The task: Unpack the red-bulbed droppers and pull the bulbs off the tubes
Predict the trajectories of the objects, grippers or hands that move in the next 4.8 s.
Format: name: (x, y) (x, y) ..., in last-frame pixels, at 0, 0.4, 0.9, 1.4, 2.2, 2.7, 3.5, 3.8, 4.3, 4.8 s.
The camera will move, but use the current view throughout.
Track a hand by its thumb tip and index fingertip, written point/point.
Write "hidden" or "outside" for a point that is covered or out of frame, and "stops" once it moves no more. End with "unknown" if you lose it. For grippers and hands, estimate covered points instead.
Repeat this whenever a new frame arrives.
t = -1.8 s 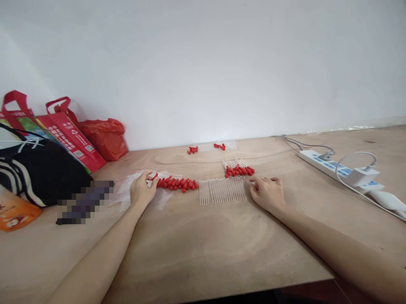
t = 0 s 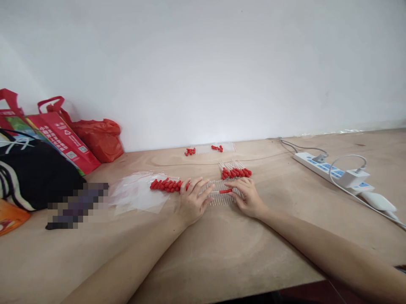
red rubber dropper bulb: (225, 192) (221, 199) (221, 204) (242, 177) (244, 177) hidden hidden hidden hidden hidden
clear glass dropper tube: (214, 193) (213, 200) (212, 204) (198, 184) hidden hidden hidden hidden hidden hidden
red rubber dropper bulb: hidden hidden hidden hidden hidden (247, 171) (219, 198) (217, 203) (219, 206) (227, 206)
left hand: (212, 197)/(215, 188) (210, 199)/(212, 200) (210, 203)/(210, 205) (193, 193)/(201, 183) (208, 206)/(207, 193) (202, 208)/(206, 191) (209, 198)/(211, 198) (209, 201)/(210, 204) (210, 203)/(211, 205) (204, 202)/(206, 204)
right hand: (231, 192)/(225, 186) (223, 200)/(220, 197) (226, 204)/(223, 205) (247, 181)/(242, 178) (244, 175)/(245, 175) (243, 170)/(243, 170) (220, 202)/(217, 196) (221, 204)/(219, 204) (224, 207)/(226, 210) (232, 206)/(233, 209)

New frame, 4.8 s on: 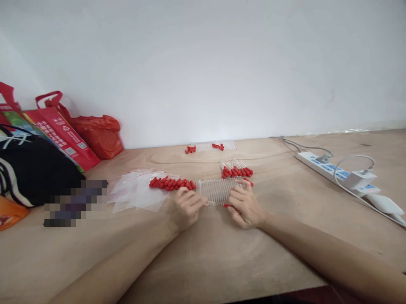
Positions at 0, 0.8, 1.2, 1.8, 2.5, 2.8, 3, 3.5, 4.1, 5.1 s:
red rubber dropper bulb: (226, 205) (245, 180) (246, 182) (246, 182) hidden hidden hidden hidden hidden hidden
clear glass dropper tube: (209, 203) (200, 185) hidden hidden hidden hidden hidden hidden hidden hidden
red rubber dropper bulb: hidden hidden hidden (250, 172) (221, 189) (221, 191) (221, 194) (218, 201) (252, 176) (251, 179)
clear glass dropper tube: hidden hidden hidden (244, 164) (211, 190) (210, 191) (210, 193) (209, 202) (192, 181) (195, 195)
left hand: (203, 201)/(206, 203) (199, 190)/(204, 190) (208, 201)/(209, 194) (205, 198)/(209, 195) (209, 195)/(213, 187) (206, 193)/(208, 193) (206, 193)/(209, 193) (208, 199)/(209, 202) (188, 189)/(196, 178) (200, 205)/(197, 193)
right hand: (232, 206)/(233, 209) (245, 181)/(247, 182) (253, 169)/(253, 170) (252, 167)/(251, 172) (226, 189)/(223, 189) (223, 192)/(220, 190) (220, 196)/(218, 192) (223, 203)/(220, 203) (251, 175)/(248, 173) (252, 178)/(251, 181)

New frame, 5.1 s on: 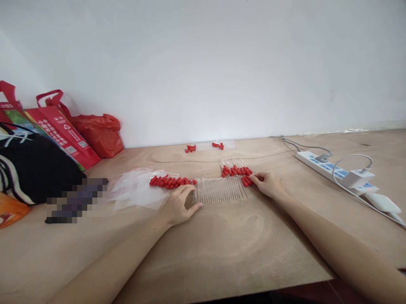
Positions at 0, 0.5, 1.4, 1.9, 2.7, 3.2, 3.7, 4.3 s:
red rubber dropper bulb: hidden hidden (250, 168) (222, 193) (219, 202) (237, 179) (248, 176) hidden
clear glass dropper tube: hidden hidden (244, 163) (210, 194) (210, 202) (203, 187) (199, 182) hidden
left hand: (199, 203)/(197, 191) (192, 197)/(196, 190) (192, 190)/(188, 190) (206, 197)/(209, 188) (206, 200)/(208, 203) (194, 192)/(200, 186) (198, 189)/(204, 180) (192, 185)/(187, 188)
right hand: (251, 177)/(250, 180) (255, 172)/(254, 172) (249, 166)/(252, 172) (226, 194)/(226, 194) (224, 202)/(222, 204) (242, 181)/(238, 180) (248, 176)/(251, 177) (250, 170)/(252, 172)

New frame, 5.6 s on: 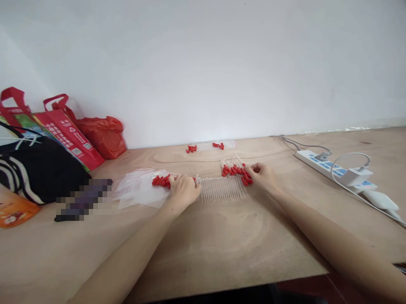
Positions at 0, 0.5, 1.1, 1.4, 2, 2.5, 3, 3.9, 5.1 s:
red rubber dropper bulb: (246, 167) (228, 185) (220, 200) (232, 194) (250, 169) (253, 176) hidden hidden hidden
clear glass dropper tube: (239, 159) (213, 182) (211, 201) (199, 193) (192, 182) (195, 189) hidden hidden hidden
red rubber dropper bulb: hidden hidden hidden hidden hidden hidden (245, 170) (221, 195) (221, 203)
left hand: (195, 184)/(192, 191) (202, 186)/(200, 179) (208, 199)/(208, 201) (196, 196)/(197, 199) (191, 185)/(196, 185) (200, 194)/(200, 187) (195, 191)/(195, 186) (208, 196)/(209, 188) (210, 201)/(210, 203)
right hand: (246, 167)/(248, 174) (232, 187)/(235, 189) (221, 202)/(220, 201) (231, 196)/(230, 198) (252, 171)/(254, 172) (252, 175)/(253, 178) (244, 170)/(251, 174) (226, 196)/(227, 198) (228, 206)/(228, 207)

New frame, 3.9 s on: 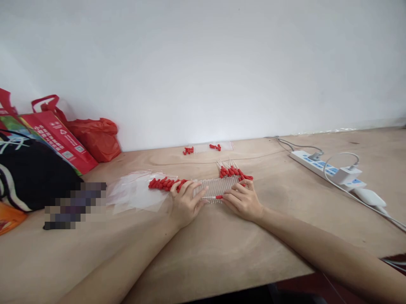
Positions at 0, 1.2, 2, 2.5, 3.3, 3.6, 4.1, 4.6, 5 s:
red rubber dropper bulb: (219, 197) (220, 204) (247, 168) (252, 172) hidden hidden hidden hidden hidden
clear glass dropper tube: (208, 198) (211, 205) (196, 182) hidden hidden hidden hidden hidden hidden
red rubber dropper bulb: hidden hidden hidden hidden hidden (241, 169) (223, 193) (216, 201) (227, 192)
clear glass dropper tube: hidden hidden hidden hidden hidden (236, 164) (210, 194) (208, 202) (201, 197)
left hand: (206, 198)/(208, 190) (208, 202)/(209, 205) (194, 188)/(201, 177) (203, 199)/(205, 185) (202, 204)/(200, 183) (202, 204)/(199, 183) (208, 202)/(209, 187) (207, 200)/(206, 203) (198, 197)/(199, 198)
right hand: (224, 197)/(226, 199) (226, 208)/(227, 208) (250, 170)/(249, 171) (251, 170)/(251, 176) (239, 171)/(245, 175) (241, 169)/(244, 172) (226, 194)/(224, 191) (222, 201)/(219, 201) (229, 194)/(228, 195)

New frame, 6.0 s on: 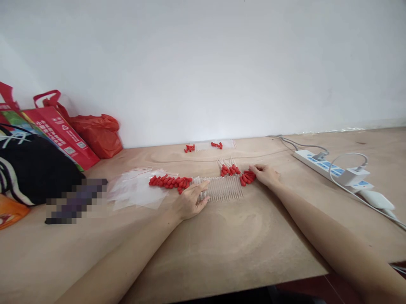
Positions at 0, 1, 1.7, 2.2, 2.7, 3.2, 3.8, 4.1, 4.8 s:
red rubber dropper bulb: hidden (229, 168) (219, 195) (218, 201) (236, 178) (248, 170) hidden hidden hidden
clear glass dropper tube: hidden hidden (210, 196) (209, 201) (196, 189) (208, 183) hidden hidden hidden
red-bulbed glass dropper: hidden hidden hidden hidden hidden hidden (235, 167) (236, 168) (215, 194)
left hand: (207, 197)/(211, 181) (206, 197)/(205, 180) (208, 197)/(210, 195) (209, 199)/(208, 203) (193, 192)/(197, 188) (207, 188)/(214, 184) (212, 202)/(213, 190) (211, 199)/(212, 184) (209, 194)/(209, 195)
right hand: (250, 167)/(249, 171) (225, 163)/(227, 167) (220, 198)/(218, 194) (221, 202)/(221, 203) (240, 180)/(236, 180) (251, 170)/(251, 171) (235, 168)/(237, 171) (236, 167)/(237, 171) (219, 198)/(217, 193)

